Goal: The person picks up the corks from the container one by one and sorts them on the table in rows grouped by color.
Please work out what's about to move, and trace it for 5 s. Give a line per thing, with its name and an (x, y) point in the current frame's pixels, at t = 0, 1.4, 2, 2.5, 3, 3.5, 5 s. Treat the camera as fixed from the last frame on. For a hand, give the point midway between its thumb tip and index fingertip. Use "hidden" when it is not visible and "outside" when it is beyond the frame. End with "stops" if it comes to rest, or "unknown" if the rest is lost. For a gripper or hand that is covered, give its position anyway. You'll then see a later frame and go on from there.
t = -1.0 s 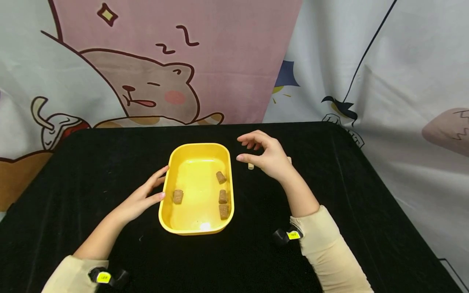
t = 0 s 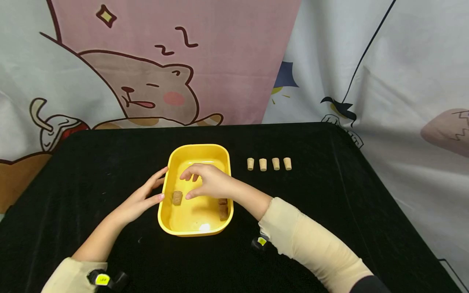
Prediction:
dark brown cork: (177, 198) (177, 197) (182, 190) (191, 177) (222, 167) (244, 166) (252, 180)
right hand: (188, 188) (183, 201) (186, 195) (196, 180) (226, 170) (249, 168) (257, 182)

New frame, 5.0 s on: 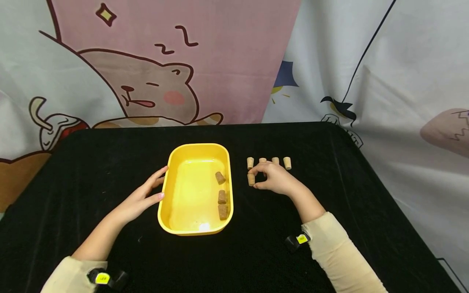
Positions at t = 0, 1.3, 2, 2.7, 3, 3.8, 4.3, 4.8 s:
dark brown cork: (220, 177) (220, 177) (220, 177) (220, 177) (219, 178) (211, 172) (208, 166) (214, 166)
right hand: (257, 181) (232, 165) (221, 168) (220, 176) (220, 177) (215, 174) (214, 167) (221, 167)

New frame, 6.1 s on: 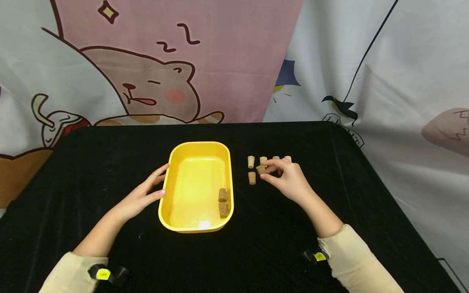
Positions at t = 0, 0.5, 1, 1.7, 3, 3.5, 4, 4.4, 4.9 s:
right hand: (266, 171) (269, 175) (270, 177) (269, 175) (221, 201) (221, 205) (224, 209) stops

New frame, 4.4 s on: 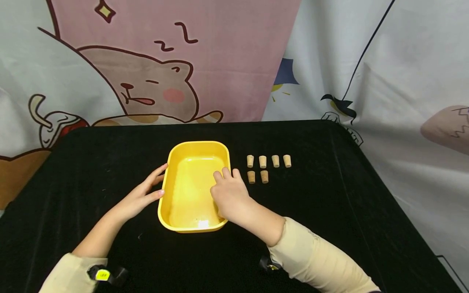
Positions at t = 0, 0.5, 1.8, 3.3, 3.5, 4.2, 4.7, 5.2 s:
dark brown cork: hidden hidden (214, 192) (268, 171) (271, 172) (274, 175) (277, 176) (278, 176)
right hand: (224, 209) (224, 210) (220, 193) (275, 173) (278, 175) (282, 176) stops

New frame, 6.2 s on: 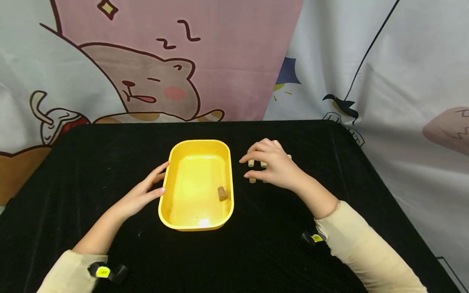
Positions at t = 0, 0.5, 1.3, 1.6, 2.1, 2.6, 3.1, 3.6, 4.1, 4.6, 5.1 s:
dark brown cork: (222, 193) (222, 193) (222, 193) (222, 196) (219, 197) (213, 194) (212, 182) (218, 176) (235, 168) (256, 163) (279, 162)
right hand: (248, 170) (223, 180) (219, 194) (222, 196) (221, 196) (216, 194) (218, 184) (226, 178) (242, 172) (264, 167) (286, 168)

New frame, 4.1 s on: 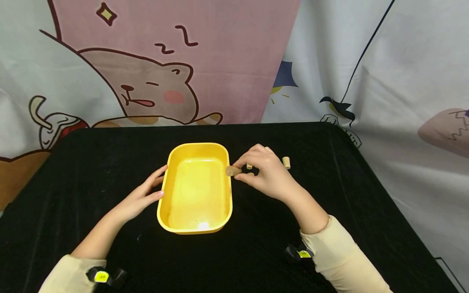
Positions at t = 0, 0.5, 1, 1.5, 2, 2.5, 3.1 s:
dark brown cork: (233, 171) (254, 165) (277, 165) (290, 169) (291, 173) (290, 176) (290, 177)
right hand: (240, 175) (262, 170) (284, 170) (296, 173) (298, 177) stops

